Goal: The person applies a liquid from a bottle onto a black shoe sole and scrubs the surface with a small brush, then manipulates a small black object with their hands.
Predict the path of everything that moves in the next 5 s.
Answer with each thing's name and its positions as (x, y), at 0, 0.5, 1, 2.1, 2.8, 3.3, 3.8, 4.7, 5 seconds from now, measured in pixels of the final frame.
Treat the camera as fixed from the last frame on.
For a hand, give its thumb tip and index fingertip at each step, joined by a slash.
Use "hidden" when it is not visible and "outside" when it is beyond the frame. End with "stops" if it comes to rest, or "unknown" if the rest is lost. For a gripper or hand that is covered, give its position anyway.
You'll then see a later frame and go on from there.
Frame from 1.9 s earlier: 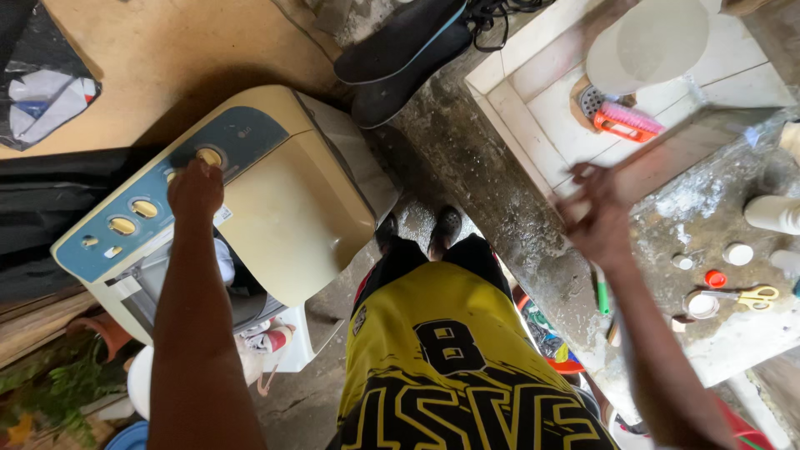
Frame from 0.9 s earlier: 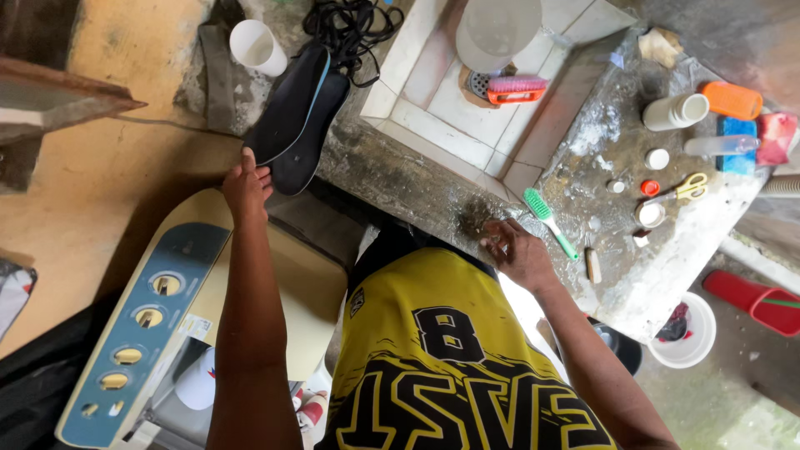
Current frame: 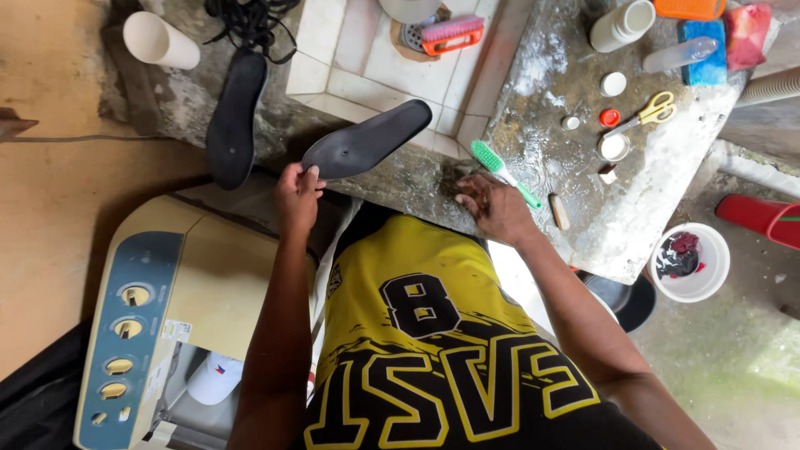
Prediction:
black shoe insole: (368, 140) (362, 135) (345, 158) (349, 179) (346, 183) (340, 184) (344, 177) (347, 170) (345, 169)
left hand: (316, 169)/(314, 169) (300, 121)/(298, 137) (300, 137)/(301, 153) (306, 153)/(306, 166) (305, 150)/(305, 165) (299, 150)/(300, 164) stops
right hand: (460, 203)/(465, 187) (414, 223)/(406, 211) (281, 358)/(284, 341) (321, 265)/(311, 264) (300, 286)/(304, 275) (291, 303)/(302, 286) (320, 344)/(327, 327) (312, 273)/(296, 269) (328, 310)/(326, 307)

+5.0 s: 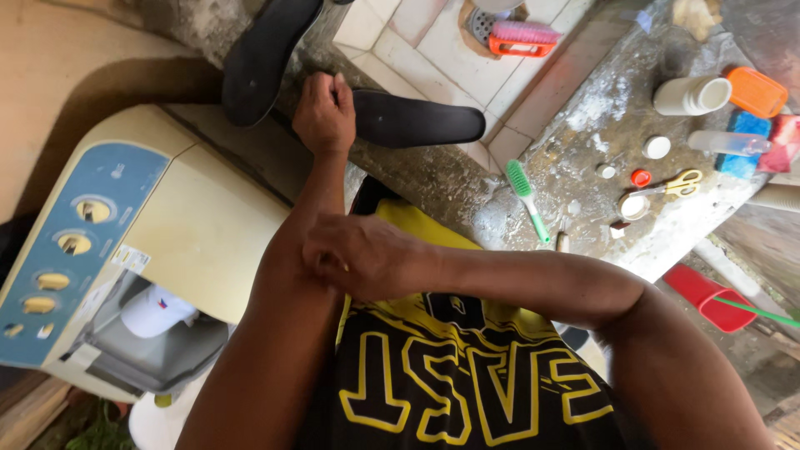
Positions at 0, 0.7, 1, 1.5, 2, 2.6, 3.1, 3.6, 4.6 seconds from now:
black shoe insole: (410, 121) (412, 115) (406, 121) (406, 118) (407, 121) (405, 122) (386, 136) (398, 147) (404, 143)
orange scrub brush with pink bristles: (522, 40) (522, 40) (522, 40) (522, 40) (501, 61) outside (492, 107) (499, 177) (371, 139)
left hand: (338, 75)/(333, 91) (345, 66)/(339, 81) (345, 67)/(341, 81) (344, 70)/(337, 84) (339, 72)/(336, 83) (349, 73)/(337, 88) (356, 83)/(329, 96) (365, 74)/(348, 91) (368, 85)/(353, 102)
right hand: (328, 264)/(326, 260) (472, 169)/(469, 162) (601, 212)/(607, 217) (534, 113)/(538, 108) (500, 77)/(504, 62) outside (476, 115)/(495, 110) (475, 157)/(476, 149) (380, 161)/(382, 143)

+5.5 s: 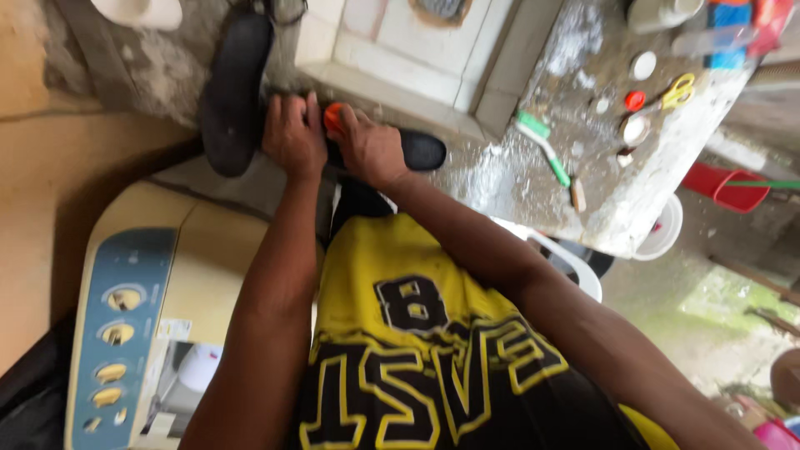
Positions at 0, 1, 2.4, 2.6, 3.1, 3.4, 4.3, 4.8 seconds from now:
black shoe insole: (372, 145) (367, 147) (363, 134) (367, 126) (345, 100) (336, 125) (349, 112) (348, 132)
orange scrub brush with pink bristles: (338, 120) hidden (483, 137) (486, 121) hidden hidden (430, 107) (370, 117)
left hand: (310, 93)/(304, 121) (306, 94)/(300, 117) (418, 138)/(411, 119) (411, 108)/(396, 98) (305, 114)/(280, 104) (292, 138)/(264, 130) (316, 125)/(271, 108) (321, 141)/(278, 123)

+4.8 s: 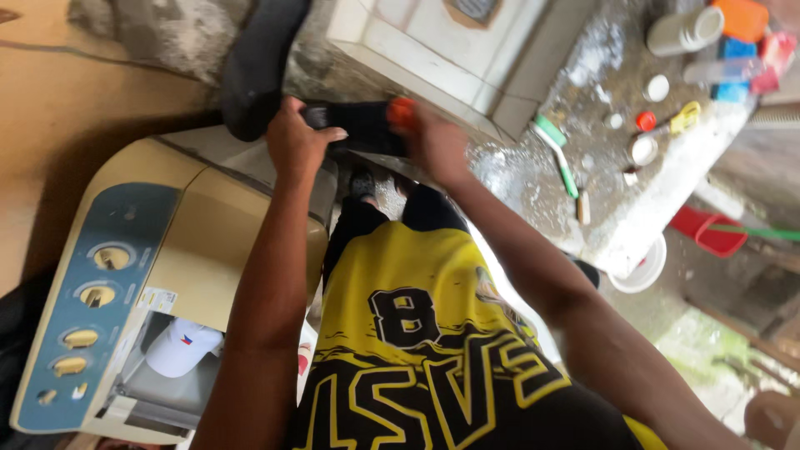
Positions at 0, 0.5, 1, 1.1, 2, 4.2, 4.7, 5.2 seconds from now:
black shoe insole: (371, 127) (374, 128) (377, 130) (372, 127) (373, 130) (317, 14) stops
black shoe insole: (260, 63) (260, 63) (260, 63) (260, 63) (260, 63) (260, 63) (401, 131) (398, 123)
orange scrub brush with pink bristles: (401, 115) (427, 140) (438, 134) (409, 117) (475, 96) hidden hidden (433, 128)
left hand: (343, 132)/(302, 107) (348, 133)/(305, 107) (345, 131)/(306, 109) (345, 131)/(307, 108) (319, 116)/(307, 115) (341, 137)/(323, 136) (346, 96)/(327, 100) (357, 94)/(334, 95)
right hand: (396, 128)/(407, 109) (406, 160)/(420, 138) (419, 136)/(430, 118) (406, 133)/(417, 112) (446, 109)/(472, 95) unknown

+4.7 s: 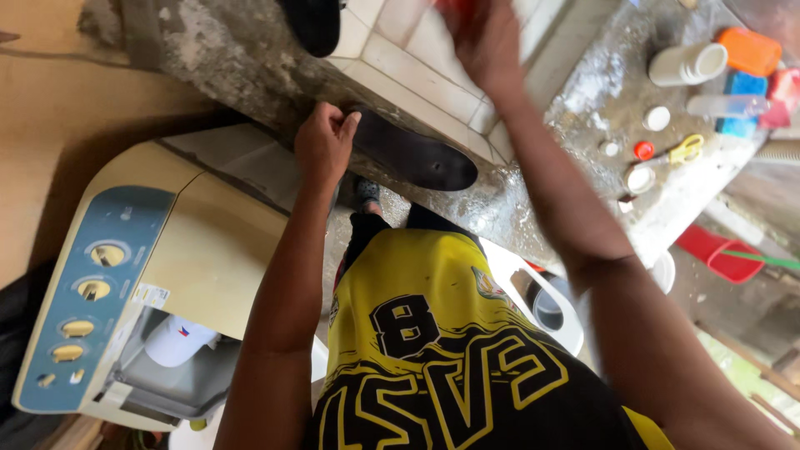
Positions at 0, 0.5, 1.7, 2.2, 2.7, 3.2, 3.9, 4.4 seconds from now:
black shoe insole: (408, 153) (405, 145) (412, 151) (415, 151) (411, 150) (412, 155) (434, 151) (437, 100)
orange scrub brush with pink bristles: hidden (442, 146) (433, 156) (458, 165) (472, 156) (489, 153) (518, 194) (495, 194)
left hand: (357, 115)/(339, 119) (368, 113)/(346, 114) (368, 112)/(354, 119) (370, 112)/(355, 121) (363, 111)/(347, 120) (363, 110)/(348, 118) (433, 142)/(434, 120) (450, 70)/(437, 67)

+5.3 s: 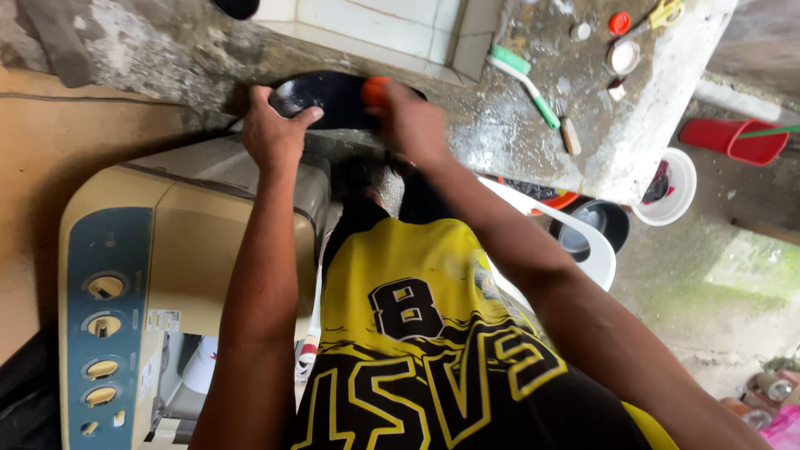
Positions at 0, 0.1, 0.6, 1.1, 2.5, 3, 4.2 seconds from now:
orange scrub brush with pink bristles: (376, 94) (424, 98) (399, 92) (403, 49) outside stops
small clear plastic bottle: outside outside outside outside (680, 2) (616, 72) (713, 89)
left hand: (316, 112)/(271, 94) (319, 117)/(274, 98) (323, 118)/(277, 101) (312, 117)/(273, 104) (258, 76)/(261, 94) (255, 90)/(254, 95) (572, 85)/(579, 64)
right hand: (374, 112)/(381, 89) (412, 111)/(419, 90) (381, 93)/(393, 75) (390, 56)/(402, 32) (663, 3)/outside (597, 77)/(615, 66) (658, 97)/(681, 79)

